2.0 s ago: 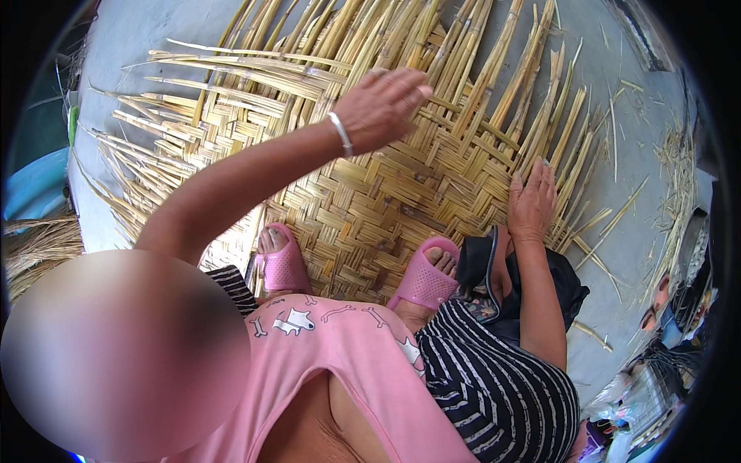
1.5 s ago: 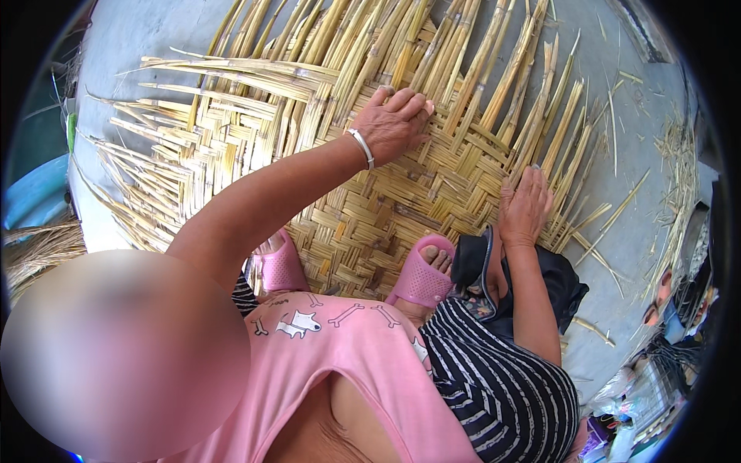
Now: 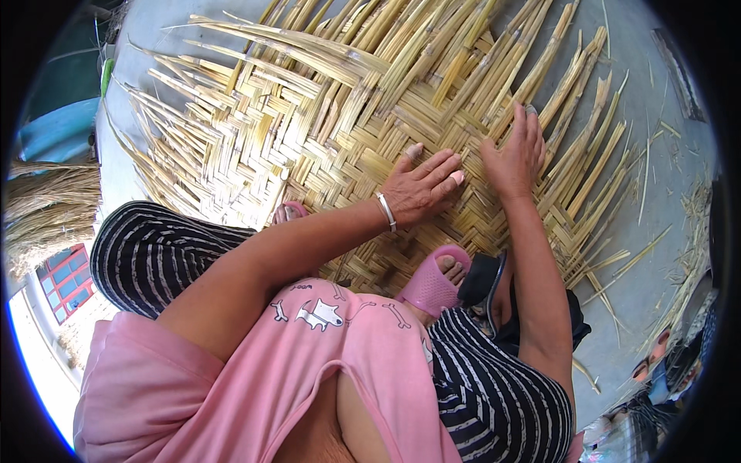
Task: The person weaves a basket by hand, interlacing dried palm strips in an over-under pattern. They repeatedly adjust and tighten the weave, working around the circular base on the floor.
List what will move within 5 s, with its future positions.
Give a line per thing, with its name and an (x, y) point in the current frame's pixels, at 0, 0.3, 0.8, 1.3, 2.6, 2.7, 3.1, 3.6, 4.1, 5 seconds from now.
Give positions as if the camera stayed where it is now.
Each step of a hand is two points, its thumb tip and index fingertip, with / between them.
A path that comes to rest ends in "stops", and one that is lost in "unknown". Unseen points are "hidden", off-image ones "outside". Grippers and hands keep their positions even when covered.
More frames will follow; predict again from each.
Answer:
dried palm strip: (544, 64) (550, 71) (543, 68) (543, 68) (543, 68) (543, 68) (543, 68) (526, 50) (504, 55) (508, 70)
left hand: (445, 203)/(460, 174) (446, 201)/(462, 179) (450, 203)/(465, 178) (447, 203)/(465, 184) (406, 217)/(423, 194) (406, 217)/(423, 195) (388, 236)/(408, 223) (423, 241)/(418, 204) (413, 219)/(407, 198) (396, 207)/(397, 191)
right hand: (493, 139)/(521, 104) (491, 132)/(521, 99) (479, 149)/(511, 108) (474, 151)/(504, 109) (479, 144)/(507, 107) (482, 145)/(508, 109) (508, 95)/(518, 70) (507, 65)/(510, 67) (486, 93)/(488, 94) (478, 123)/(507, 98)

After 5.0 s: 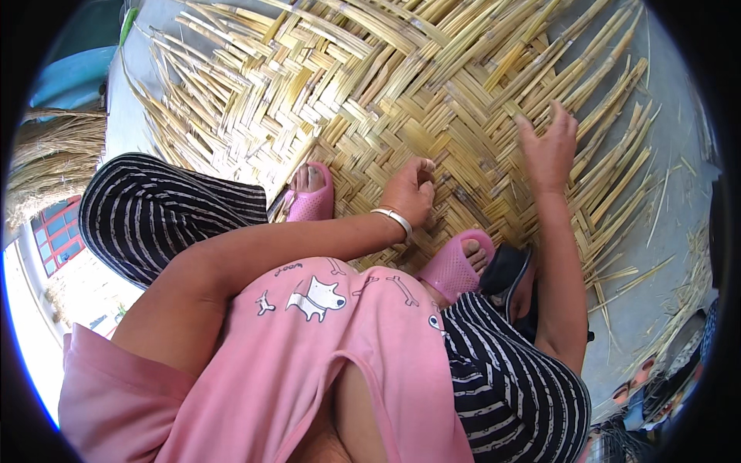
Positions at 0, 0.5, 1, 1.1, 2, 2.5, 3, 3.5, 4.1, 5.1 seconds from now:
dried palm strip: (565, 79) (565, 79) (565, 79) (565, 79) (565, 79) (567, 69) (565, 64) (566, 49) (566, 49) (542, 31)
left hand: (429, 184)/(432, 169) (435, 186)/(437, 167) (437, 181)/(438, 168) (438, 181)/(439, 169) (422, 165)/(429, 150) (431, 159)/(435, 146) (431, 161)/(437, 149) (430, 147)/(436, 136) (430, 149)/(435, 137) (428, 126)/(435, 111)
right hand: (523, 119)/(554, 102) (501, 132)/(527, 104) (501, 131)/(527, 103) (498, 132)/(526, 106) (482, 131)/(513, 104) (499, 107)/(523, 79) (497, 118)/(524, 94) (451, 140)/(480, 104) (505, 99)/(522, 79) (533, 50)/(540, 45)

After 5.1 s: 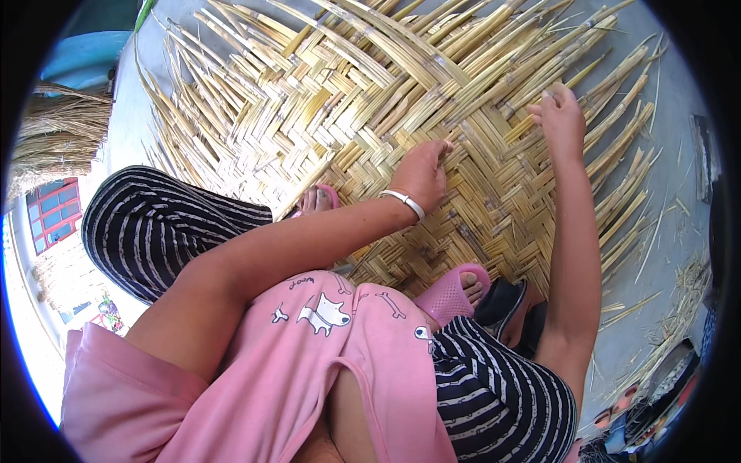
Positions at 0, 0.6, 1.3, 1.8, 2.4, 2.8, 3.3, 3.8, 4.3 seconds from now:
dried palm strip: (558, 79) (558, 64) (573, 80) (559, 75) (568, 63) (562, 65) (570, 64) stops
left hand: (438, 160)/(445, 146) (432, 158)/(441, 144) (436, 159)/(447, 148) (430, 140)/(418, 132) (436, 143)/(419, 131) (442, 147)/(418, 131) (421, 122)/(412, 127) (414, 146)/(411, 140) (449, 132)/(456, 109)
right hand: (545, 92)/(552, 86) (567, 59)/(568, 63) (554, 83)/(558, 94) (553, 94)/(556, 87) (514, 76)/(514, 78) (519, 87)/(519, 93) (456, 125)/(485, 91) (455, 126)/(481, 85) (478, 152)/(502, 118)

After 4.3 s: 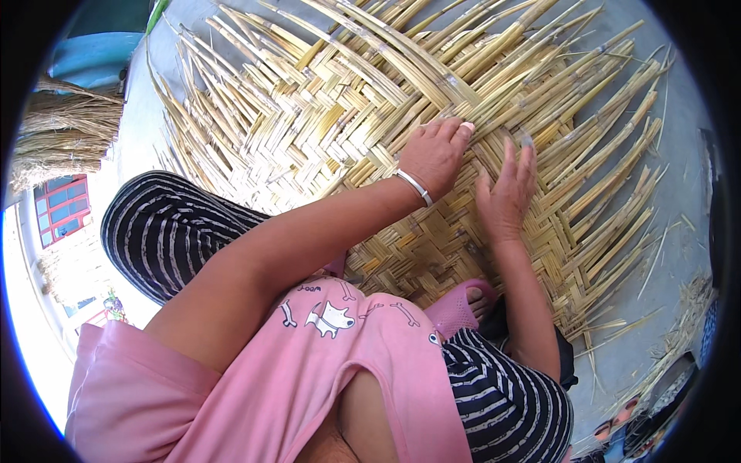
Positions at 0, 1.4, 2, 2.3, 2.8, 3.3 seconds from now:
bunch of long dried palm strips: (415, 60) (387, 17) (428, 71) (428, 68) (377, 51) (325, 61)
left hand: (459, 151)/(467, 128) (467, 102)/(460, 80) (437, 79)/(430, 63) (439, 72)/(430, 50) (413, 53)/(408, 38) (379, 62)/(364, 62)
right hand: (487, 171)/(512, 139) (512, 226)/(553, 213) (506, 236)/(550, 215) (522, 245)/(555, 217) (463, 45)/(469, 54) (417, 74)/(426, 80)

